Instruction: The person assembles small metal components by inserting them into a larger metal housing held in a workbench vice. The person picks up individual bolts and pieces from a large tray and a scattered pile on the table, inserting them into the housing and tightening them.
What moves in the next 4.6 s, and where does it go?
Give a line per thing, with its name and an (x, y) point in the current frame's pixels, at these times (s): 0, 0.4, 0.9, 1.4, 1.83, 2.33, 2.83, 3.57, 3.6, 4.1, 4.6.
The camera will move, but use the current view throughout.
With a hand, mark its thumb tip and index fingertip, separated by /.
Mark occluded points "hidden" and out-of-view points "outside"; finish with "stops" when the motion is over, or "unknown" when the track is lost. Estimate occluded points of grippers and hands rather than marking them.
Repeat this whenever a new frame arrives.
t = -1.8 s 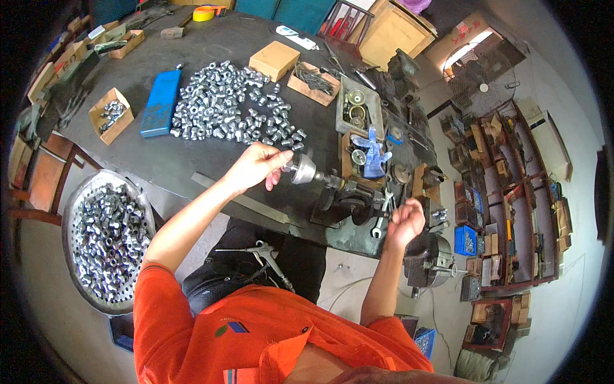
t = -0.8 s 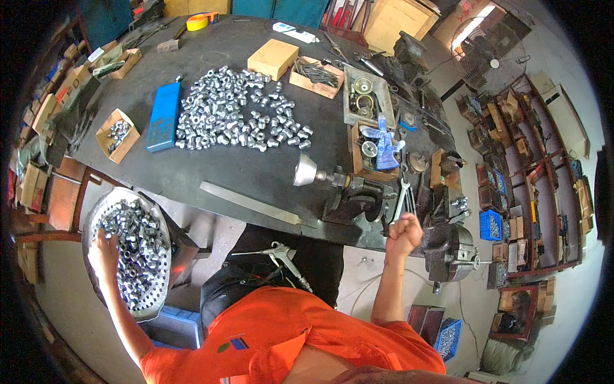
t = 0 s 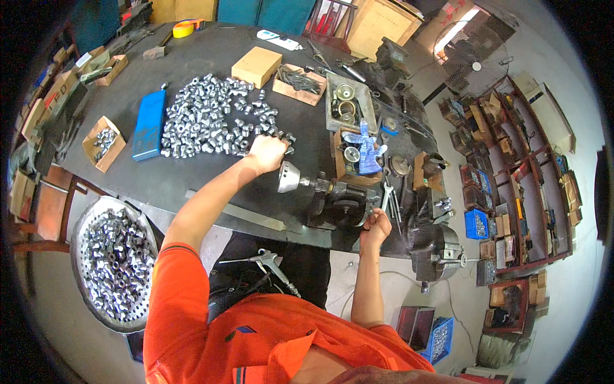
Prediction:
black hand crank of threading tool: (368, 225) (367, 224) (368, 226) (390, 212) (390, 209) (390, 217) (383, 184) (383, 187) (384, 188) (378, 187) (382, 238)
small threaded metal fitting: (285, 140) (267, 165) (274, 174) (275, 176) (275, 175) (276, 174) (277, 174) (275, 174) (274, 174) (274, 173) (261, 171)
left hand: (280, 154)/(278, 149) (267, 161)/(266, 158) (272, 175)/(277, 168) (271, 172)/(276, 173) (272, 165)/(277, 170) (275, 160)/(273, 180) (276, 171)/(279, 169) (274, 170)/(279, 169) (275, 170)/(279, 170) (275, 172)/(278, 168) (251, 174)/(263, 166)
right hand: (380, 212)/(375, 209) (381, 211)/(376, 208) (385, 212)/(379, 210) (412, 194)/(407, 191) (411, 191)/(405, 187) (410, 200)/(404, 195) (395, 167)/(388, 164) (397, 169)/(389, 166) (399, 170)/(391, 167) (381, 172)/(376, 177) (391, 228)/(388, 223)

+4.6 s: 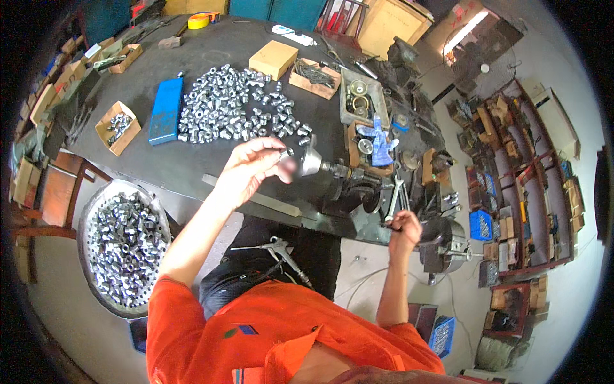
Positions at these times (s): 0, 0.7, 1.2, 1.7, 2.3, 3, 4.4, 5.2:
black hand crank of threading tool: (394, 227) (407, 217) stops
small threaded metal fitting: (286, 154) (330, 192) (337, 201) (337, 203) (330, 204) (322, 205) (307, 191) (308, 189)
left hand: (276, 156)/(288, 148) (319, 193)/(340, 188) (330, 206)/(346, 198) (329, 215)/(341, 198) (324, 217)/(326, 200) (320, 225)/(312, 200) (284, 194)/(319, 187) (298, 202)/(311, 178)
right hand: (402, 218)/(400, 213) (338, 241)/(332, 211) (347, 242)/(341, 216) (348, 244)/(341, 220) (343, 251)/(334, 223) (336, 251)/(327, 220) (326, 243)/(312, 210) (328, 240)/(315, 207)

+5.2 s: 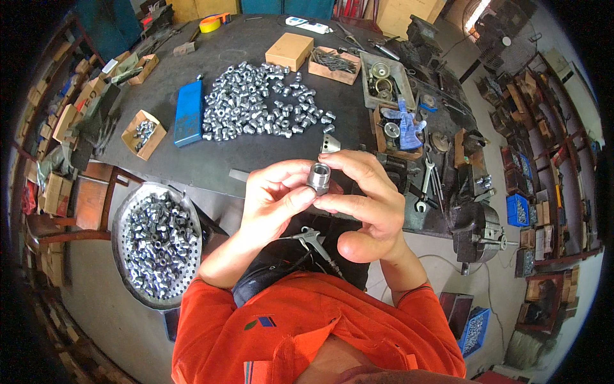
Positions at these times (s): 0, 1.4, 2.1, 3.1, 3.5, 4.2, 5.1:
black hand crank of threading tool: (430, 204) (433, 192) (429, 202) (429, 194) (413, 212) stops
small threaded metal fitting: (319, 178) (318, 151) (318, 149) (320, 150) (287, 140) (386, 212) (481, 180)
left hand: (309, 191)/(322, 167) (317, 143)/(321, 147) (316, 145)/(320, 149) (316, 149)/(319, 145) (283, 136)/(291, 139) (379, 203)/(386, 212) (310, 187)/(315, 189)
right hand: (341, 229)/(325, 196) (453, 180)/(450, 172) (447, 188)/(443, 185) (451, 179)/(446, 175) (423, 210)/(423, 201) (394, 245)/(396, 226) (487, 173)/(487, 174)

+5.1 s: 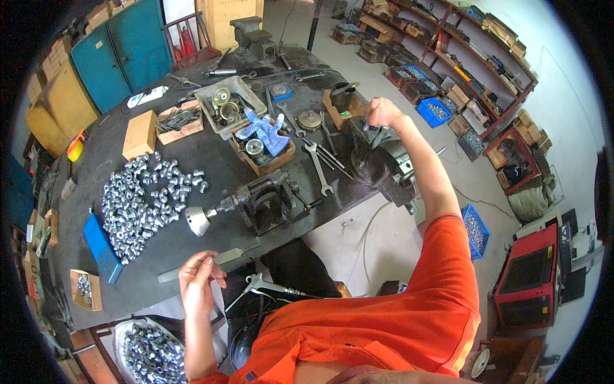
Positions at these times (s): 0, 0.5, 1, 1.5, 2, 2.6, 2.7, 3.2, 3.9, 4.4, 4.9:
black hand crank of threading tool: (316, 204) (316, 204) (316, 204) (316, 204) (318, 197) (317, 203) (316, 199) (313, 192) (311, 186) (302, 161) (319, 201)
small threaded metal fitting: hidden hidden hidden (176, 208) (190, 222) stops
left hand: (209, 259)/(216, 255) (210, 259)/(216, 255) (180, 241)/(181, 230) (180, 216)/(174, 214) (187, 227)/(190, 217) (191, 224)/(193, 214) (192, 224)/(195, 215) (187, 218)/(197, 220) (190, 220)/(195, 218) (198, 223)/(196, 211) (196, 224)/(194, 216)
right hand: (371, 113)/(372, 113) (374, 115)/(374, 114) (381, 133)/(368, 125) (355, 204)/(338, 198) (330, 171)/(320, 170) (334, 172)/(325, 169) (333, 165)/(324, 163) (327, 159)/(318, 156) (324, 149)/(315, 152) (303, 148)/(297, 150) (328, 171)/(321, 173)

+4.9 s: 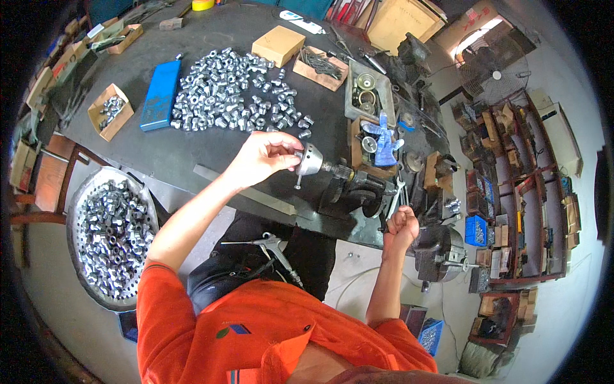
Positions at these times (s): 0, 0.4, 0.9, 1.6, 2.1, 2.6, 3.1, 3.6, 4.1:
black hand crank of threading tool: (389, 228) (395, 185) (383, 228) (396, 221) (379, 218) (378, 218) (382, 226) (400, 218) (395, 180)
small threaded metal fitting: (298, 156) (301, 154) (294, 157) (95, 193) hidden hidden hidden hidden hidden
small threaded metal fitting: hidden hidden hidden hidden (262, 111) (294, 156) stops
left hand: (297, 159)/(301, 151) (297, 142)/(293, 160) (290, 145)/(292, 154) (108, 195)/(100, 184) (256, 127)/(260, 120) (290, 159)/(291, 150) (296, 159)/(302, 148) (294, 156)/(299, 151) (295, 163)/(303, 152)
right hand: (408, 212)/(402, 210) (398, 172)/(393, 169) (405, 211)/(399, 208) (422, 212)/(416, 209) (394, 205)/(389, 203) (395, 207)/(389, 204) (401, 214)/(397, 210) (422, 202)/(416, 196) (405, 164)/(399, 160)

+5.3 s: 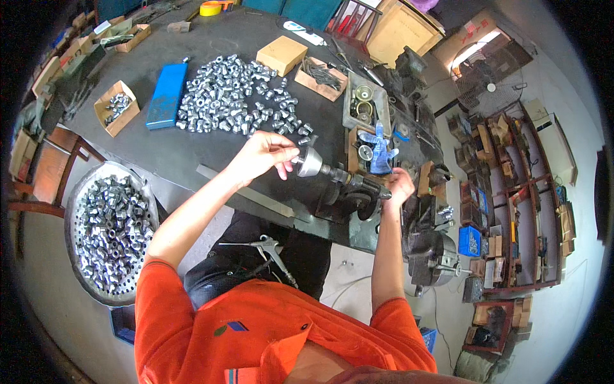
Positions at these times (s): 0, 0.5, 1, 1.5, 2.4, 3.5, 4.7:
black hand crank of threading tool: (390, 189) (380, 230) (401, 196) (379, 237) (374, 227) (382, 210) (402, 221)
small threaded metal fitting: (296, 159) (286, 164) (96, 201) hidden hidden hidden hidden
small threaded metal fitting: hidden hidden hidden (267, 133) (297, 160) stops
left hand: (296, 153)/(299, 155) (282, 156)/(286, 156) (102, 205)/(98, 201) (262, 147)/(262, 134) (293, 163)/(297, 159) (297, 167)/(303, 156) (301, 151)/(296, 169)
right hand: (399, 178)/(395, 175) (397, 215)/(392, 211) (418, 182)/(415, 178) (399, 224)/(392, 222) (389, 220)/(387, 216) (387, 203)/(383, 201) (422, 211)/(416, 206)

